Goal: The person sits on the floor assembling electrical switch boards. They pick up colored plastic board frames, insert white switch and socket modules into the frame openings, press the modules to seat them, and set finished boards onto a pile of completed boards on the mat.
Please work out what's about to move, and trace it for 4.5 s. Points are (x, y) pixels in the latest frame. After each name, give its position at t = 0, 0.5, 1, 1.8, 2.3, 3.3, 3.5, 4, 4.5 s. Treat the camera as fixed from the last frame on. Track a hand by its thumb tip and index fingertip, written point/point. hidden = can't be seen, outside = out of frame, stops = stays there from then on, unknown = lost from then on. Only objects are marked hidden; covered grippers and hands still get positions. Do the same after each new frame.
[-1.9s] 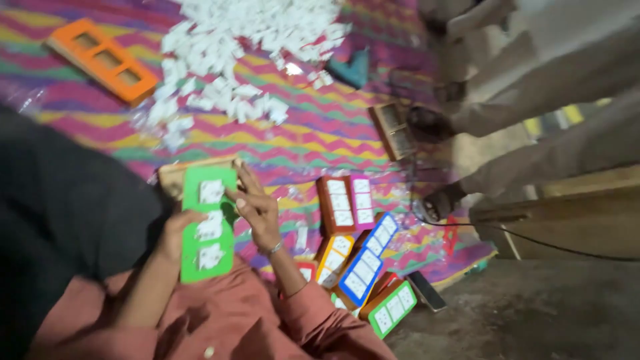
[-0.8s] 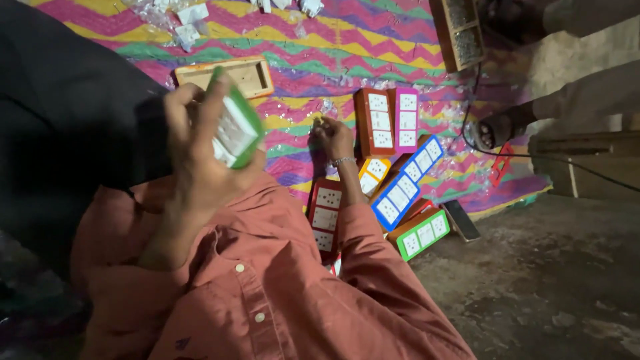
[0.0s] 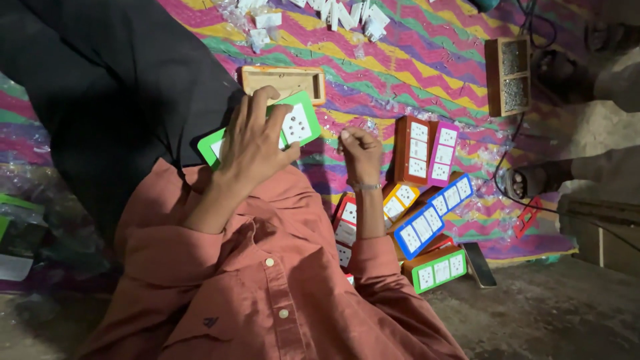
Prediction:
green faceplate with white sockets: (260, 133) (261, 132) (258, 128) (262, 110) (279, 117) (288, 123) stops
left hand: (293, 144)/(287, 113) (294, 142)/(291, 109) (293, 137)/(287, 104) (286, 139)/(297, 110) (278, 106)/(276, 83) (292, 116)/(294, 100) stops
right hand: (345, 135)/(344, 134) (310, 143)/(314, 137) (304, 133)/(316, 120) (325, 123)/(321, 120) (322, 136)/(325, 133) (305, 98)/(308, 87) (303, 92)/(307, 84) stops

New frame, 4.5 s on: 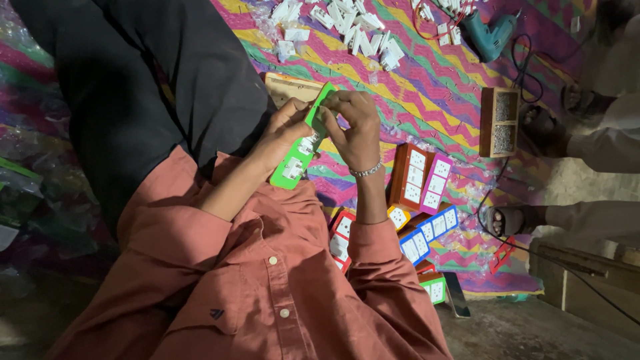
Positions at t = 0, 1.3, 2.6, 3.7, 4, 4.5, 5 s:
green faceplate with white sockets: (305, 137) (305, 141) (307, 140) (316, 144) (316, 144) (315, 145) (342, 112)
left hand: (310, 129)/(313, 113) (311, 131)/(310, 121) (311, 134)/(310, 122) (320, 143)/(319, 126) (319, 145)/(319, 126) (321, 146)/(324, 125) (321, 133)/(358, 90)
right hand: (324, 111)/(328, 106) (334, 100)/(337, 89) (325, 110)/(333, 102) (340, 113)/(344, 110) (340, 120)/(349, 111) (341, 111)/(348, 105) (381, 114)/(374, 107)

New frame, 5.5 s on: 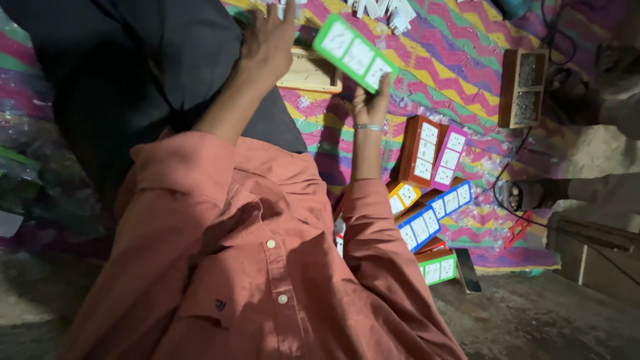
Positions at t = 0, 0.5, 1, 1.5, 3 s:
green faceplate with white sockets: (356, 54) (314, 66) (297, 71) (299, 69) (318, 48)
left hand: (279, 49)/outside (285, 29)/(282, 17) (290, 25)/(286, 15) unknown
right hand: (393, 61)/(384, 53) (340, 58)/(344, 55) (318, 70)/(342, 45) (300, 91)/(307, 37) (313, 85)/(340, 33)

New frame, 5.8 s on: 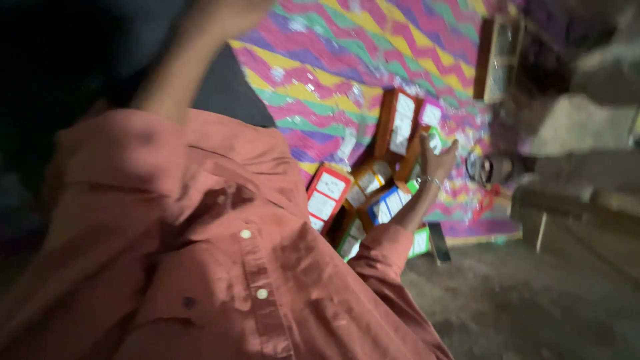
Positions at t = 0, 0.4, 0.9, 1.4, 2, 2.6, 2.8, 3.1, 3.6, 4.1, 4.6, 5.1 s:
green faceplate with white sockets: (434, 143) (423, 160) stops
orange three-opening switch board: hidden hidden outside outside (221, 83) (220, 104) (219, 104) (217, 102) (216, 99) (211, 100) stops
left hand: (279, 4)/outside outside outside outside (151, 81)/(140, 33) (150, 114)/(145, 93) (148, 110)/(142, 88) (147, 99)/(140, 77) (140, 90)/(139, 71) (131, 87)/(136, 67) stops
right hand: (420, 129)/(460, 132) outside outside outside (278, 116)/(286, 75) (284, 125)/(314, 82) (288, 114)/(304, 84) (288, 95)/(296, 77) (286, 72)/(285, 72) (286, 77)/(279, 66) (298, 57)/(274, 66) (282, 57)/(281, 71)

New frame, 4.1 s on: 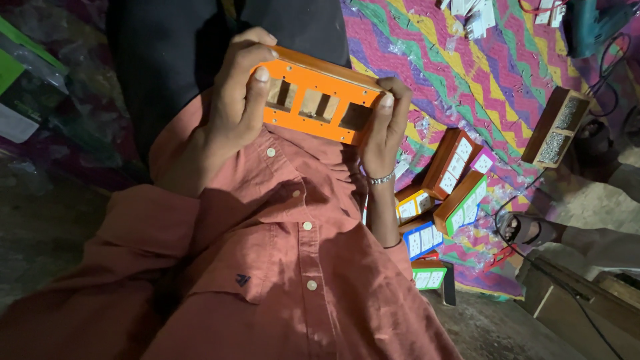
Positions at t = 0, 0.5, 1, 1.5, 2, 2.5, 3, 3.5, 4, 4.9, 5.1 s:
orange three-opening switch board: (318, 100) (319, 102) (316, 103) (283, 84) (309, 42) (317, 115) (324, 86) (315, 94) (318, 99) (325, 100) (326, 103)
left hand: (263, 71)/(271, 54) (263, 72)/(272, 56) (261, 71)/(271, 56) (229, 61)/(231, 37) (272, 37)/(271, 2) (278, 60)/(293, 23) (269, 89)/(266, 31) (269, 89)/(265, 36) (279, 87)/(275, 41) (288, 91)/(284, 45) (289, 100)/(287, 52)
right hand: (390, 98)/(381, 84) (408, 84)/(379, 84) (388, 78)/(381, 89) (357, 115)/(358, 72) (323, 98)/(354, 46) (364, 142)/(356, 95) (395, 108)/(405, 56) (387, 118)/(373, 76) (383, 127)/(372, 84) (397, 128)/(385, 70) (399, 136)/(379, 81)

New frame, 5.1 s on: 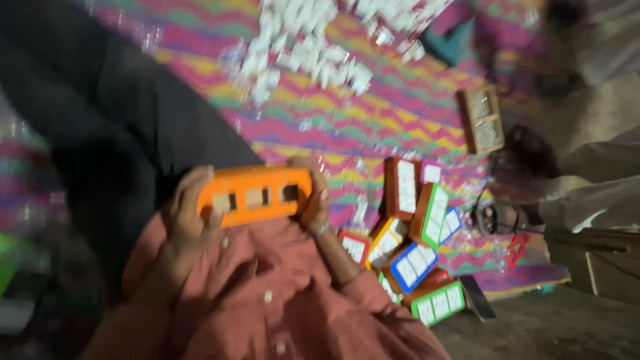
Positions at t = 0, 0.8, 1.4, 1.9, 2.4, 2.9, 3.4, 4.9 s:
orange three-opening switch board: (256, 195) (257, 202) (258, 202) (257, 200) (252, 198) (254, 197) (316, 127) (263, 124)
left hand: (221, 207)/(209, 175) (223, 216)/(211, 184) (223, 214)/(210, 183) (228, 216)/(209, 178) (231, 211)/(205, 174) (229, 213)/(204, 172) (219, 217)/(186, 167) (213, 215)/(195, 174)
right hand: (326, 192)/(298, 159) (320, 175)/(300, 173) (317, 173)/(303, 176) (319, 169)/(299, 163) (305, 164)/(292, 163) (307, 163)/(291, 162) (359, 127)/(349, 135) (277, 122)/(304, 91)

